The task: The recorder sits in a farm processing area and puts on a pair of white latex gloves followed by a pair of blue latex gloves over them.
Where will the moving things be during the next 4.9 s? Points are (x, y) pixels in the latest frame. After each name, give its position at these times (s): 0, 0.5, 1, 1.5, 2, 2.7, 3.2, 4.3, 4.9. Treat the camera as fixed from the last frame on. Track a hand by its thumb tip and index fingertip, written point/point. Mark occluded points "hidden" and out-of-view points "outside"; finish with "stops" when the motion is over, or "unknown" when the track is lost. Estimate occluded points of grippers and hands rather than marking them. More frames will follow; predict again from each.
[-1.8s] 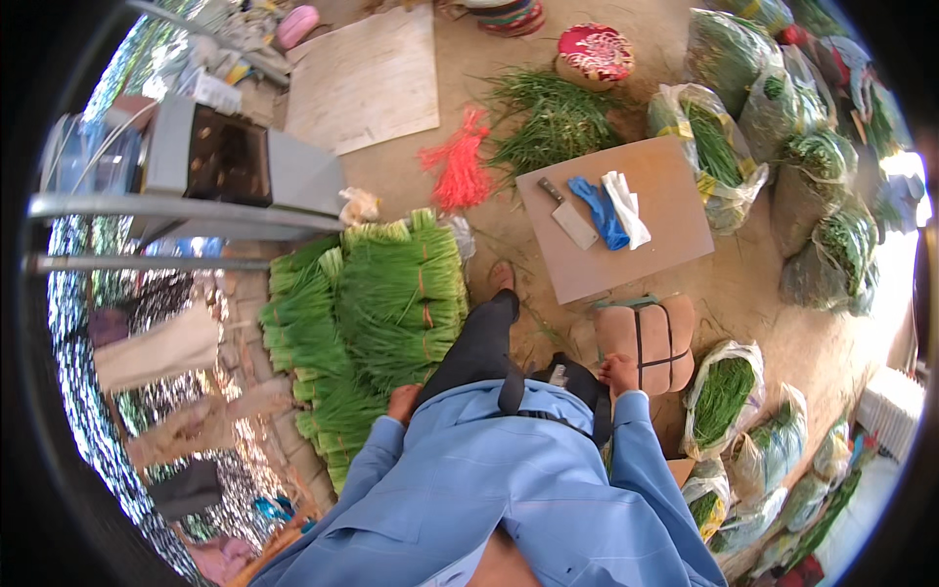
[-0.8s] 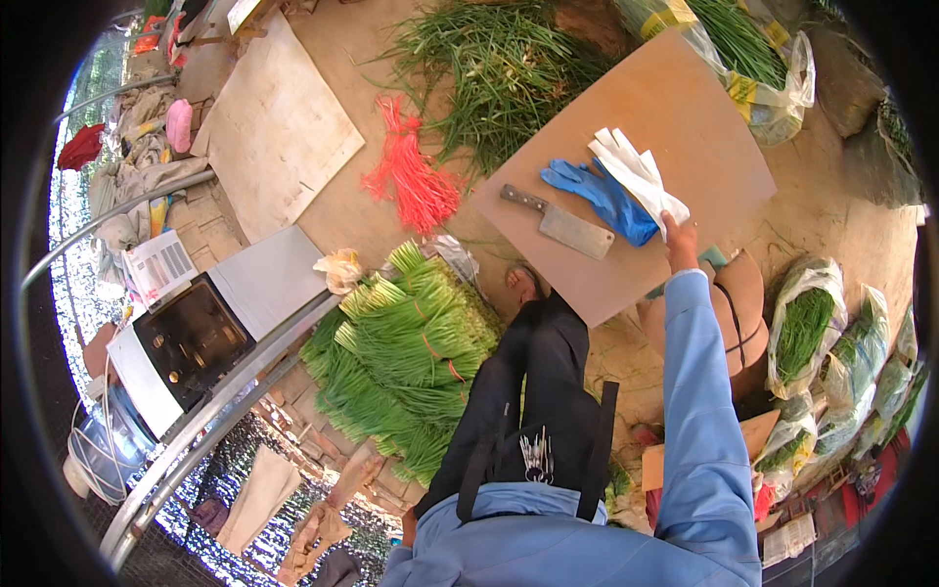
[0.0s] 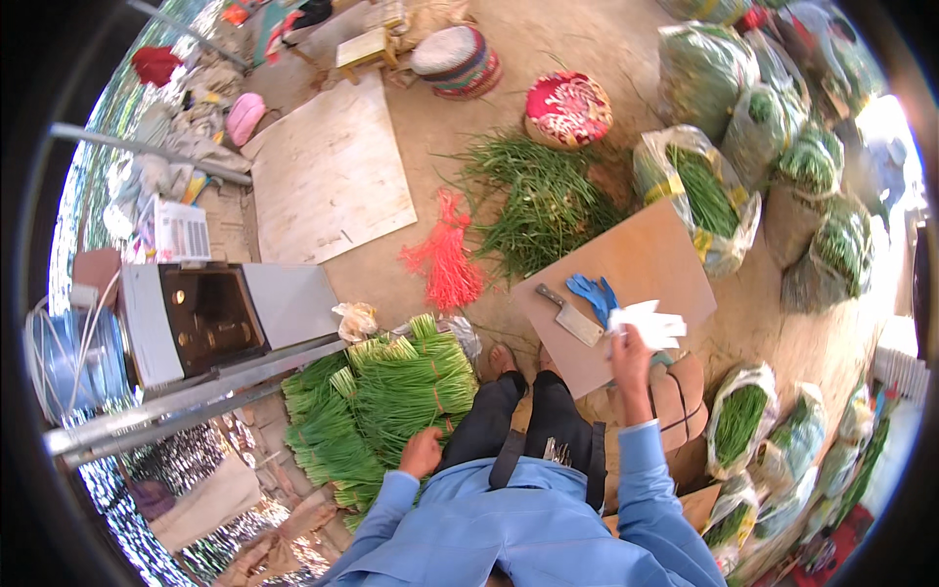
white latex glove: (646, 324) (395, 384) (431, 250) (445, 139) (405, 40) (498, 58) (544, 77) (536, 20) (560, 90)
left hand: (438, 437)/(438, 431) (424, 372)/(434, 370) (425, 271)/(437, 285) (419, 137)/(428, 147) (422, 89)/(430, 91) (487, 53)/(502, 60) (557, 68)/(564, 67) (560, 39)/(566, 52) (560, 73)/(589, 115)
right hand: (613, 332)/(617, 324) (425, 393)/(431, 372) (439, 288)/(450, 288) (460, 177)/(466, 176) (437, 81)/(437, 78) (516, 63)/(516, 62) (538, 68)/(539, 70) (549, 75)/(543, 77) (577, 143)/(578, 133)

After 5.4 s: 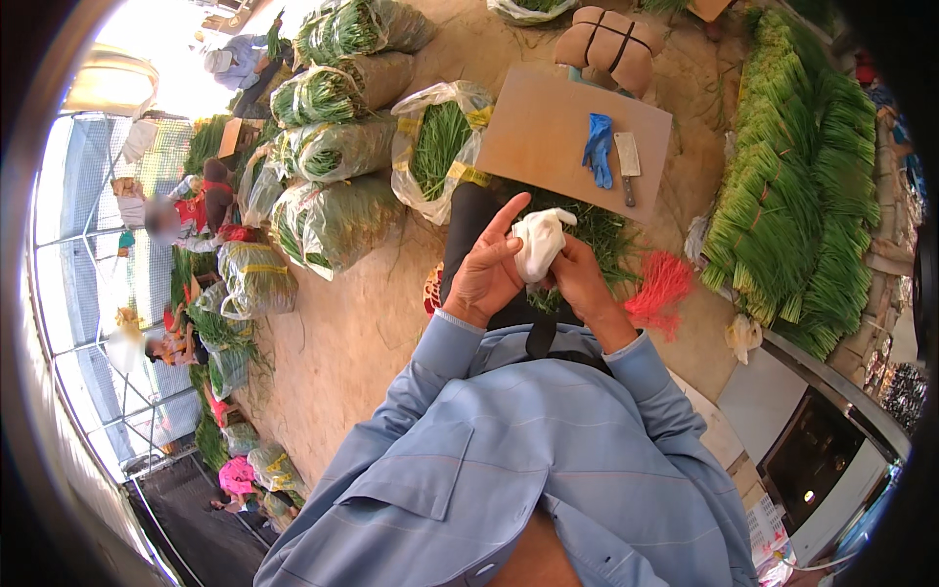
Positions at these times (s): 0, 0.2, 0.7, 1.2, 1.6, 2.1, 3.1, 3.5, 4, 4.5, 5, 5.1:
white latex glove: (540, 242) (534, 219) (525, 157) (514, 208) (544, 239) (575, 202) (566, 212) (562, 216) (561, 216) (564, 216) stops
left hand: (516, 237)/(529, 193) (513, 210)/(521, 171) (496, 141)/(500, 121) (499, 180)/(505, 161) (540, 246)/(558, 238) (567, 217)/(590, 216) (557, 199)/(558, 200) stops
right hand: (543, 240)/(531, 240) (571, 206)/(561, 209) (571, 164)/(569, 172) (552, 242)/(552, 245) (547, 250)/(542, 251) (572, 219)/(568, 219) (582, 214)/(581, 207) (575, 216)/(574, 211) (574, 221)/(577, 221) (579, 220)/(583, 220) stops

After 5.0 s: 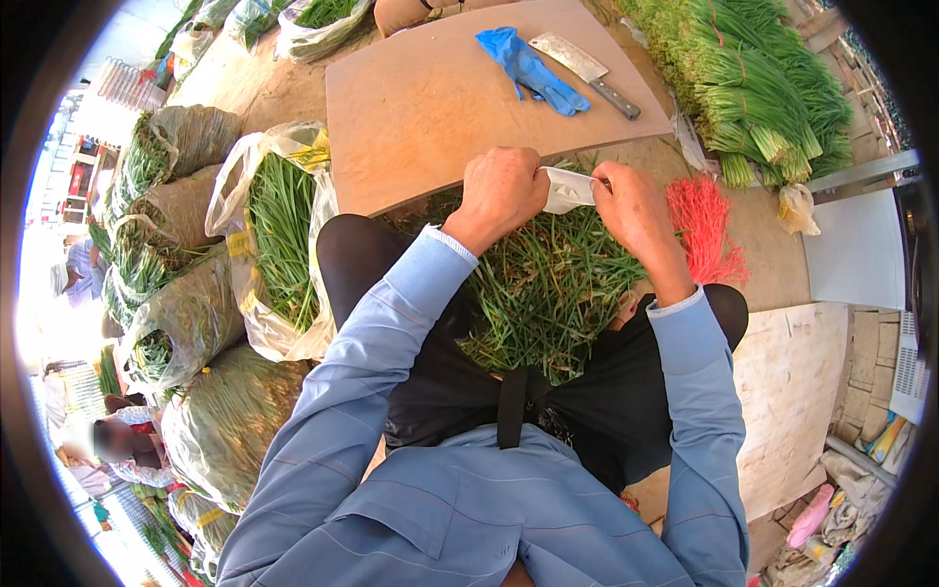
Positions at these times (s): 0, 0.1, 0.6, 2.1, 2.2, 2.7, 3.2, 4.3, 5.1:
white latex glove: (568, 189) (571, 186) (564, 207) (558, 296) (603, 267) (626, 107) (584, 120) (481, 129) (460, 106)
left hand: (538, 168)/(528, 173) (540, 169)/(528, 175) (542, 175)/(527, 181) (535, 211)/(525, 206) (552, 149)/(540, 152) (565, 128)/(563, 143) (580, 156)/(578, 156) (547, 152)/(538, 144) (514, 125)/(509, 147)
right hand: (597, 177)/(601, 179) (599, 180)/(603, 182) (605, 185)/(608, 186) (618, 237)/(613, 230) (647, 148)/(638, 150) (618, 144)/(611, 145) (596, 156)/(591, 158) (537, 220)/(547, 216) (527, 236)/(531, 231)

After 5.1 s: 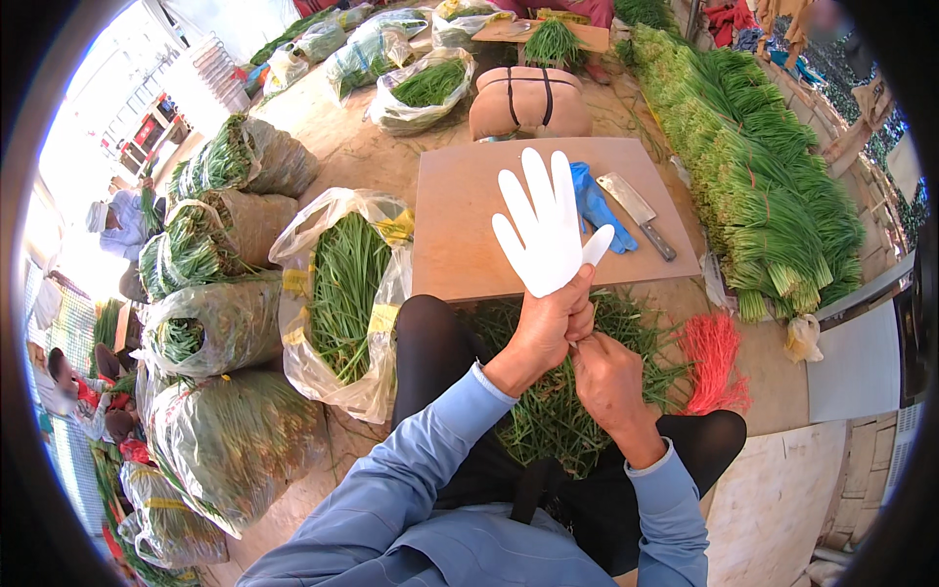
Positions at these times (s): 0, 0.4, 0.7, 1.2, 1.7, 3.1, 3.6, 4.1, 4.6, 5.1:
white latex glove: (549, 235) (541, 239) (589, 289) (613, 347) (611, 353) (596, 368) (602, 366) (593, 351) (582, 349) (596, 333)
left hand: (587, 260)/(579, 276) (573, 263)/(575, 287) (607, 311)/(617, 333) (603, 335)/(612, 338) (606, 360)/(618, 345) (605, 370)/(601, 375) (598, 350)/(608, 355) (578, 334)/(580, 339) (580, 338)/(581, 342) (600, 366)/(597, 367)
right hand: (575, 347)/(579, 344) (591, 337)/(588, 329) (625, 301)/(608, 301) (661, 288)/(648, 291) (641, 303)/(650, 294) (610, 332)/(608, 333) (610, 337)/(609, 329) (611, 348)/(617, 332) (591, 353)/(591, 352) (602, 346)/(592, 322)

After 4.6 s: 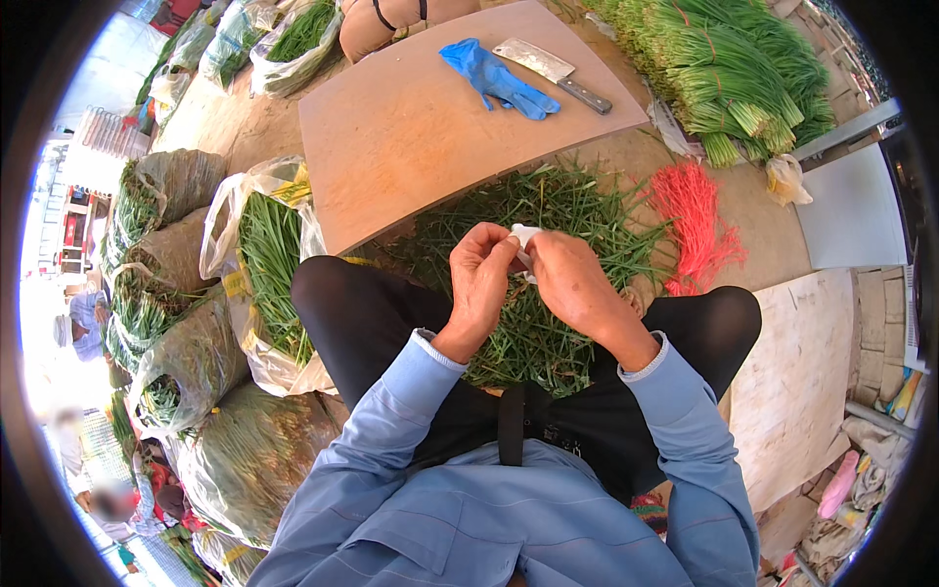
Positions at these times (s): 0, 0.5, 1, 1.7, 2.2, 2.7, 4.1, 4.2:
white latex glove: (524, 245) (535, 221) (523, 242) (531, 230) (509, 242) (543, 223) (510, 236) (510, 240)
left hand: (516, 234)/(520, 237) (551, 260)/(547, 262) (568, 285)/(564, 283) (536, 254)/(527, 259) (541, 266)/(536, 272) (561, 262)/(539, 261) (563, 277)/(553, 287) (562, 279)/(553, 288)
right hand: (535, 248)/(535, 246) (549, 234)/(529, 209) (544, 228)/(517, 232) (546, 263)/(528, 245) (536, 272)/(515, 252) (538, 217)/(520, 215) (517, 231)/(491, 225) (514, 235)/(489, 229)

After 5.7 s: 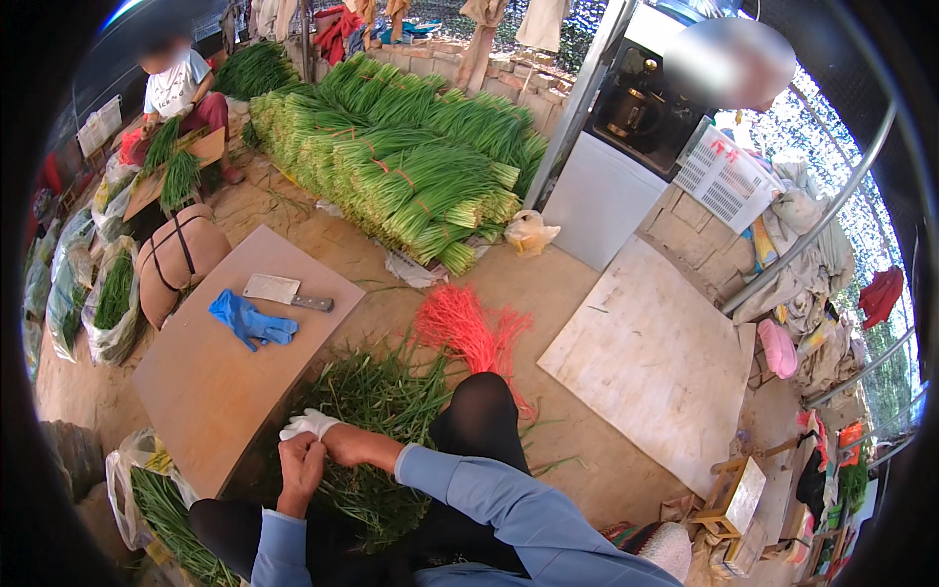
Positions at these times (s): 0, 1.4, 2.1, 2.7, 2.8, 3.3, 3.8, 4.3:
white latex glove: (308, 424) (310, 401) (303, 428) (295, 452) (304, 454) (323, 463) (313, 443) (325, 424)
left hand: (321, 441)/(320, 448) (342, 424)/(341, 431) (341, 436)/(344, 443) (338, 449)/(345, 463) (342, 449)/(349, 464) (380, 468)/(381, 463) (354, 463)/(351, 466) (330, 450)/(323, 451)
right hand: (323, 443)/(301, 433) (298, 399)/(281, 398) (295, 419)/(299, 432) (295, 448)/(278, 456) (302, 446)/(292, 455) (320, 480)/(298, 481) (301, 446)/(290, 447) (313, 434)/(308, 423)

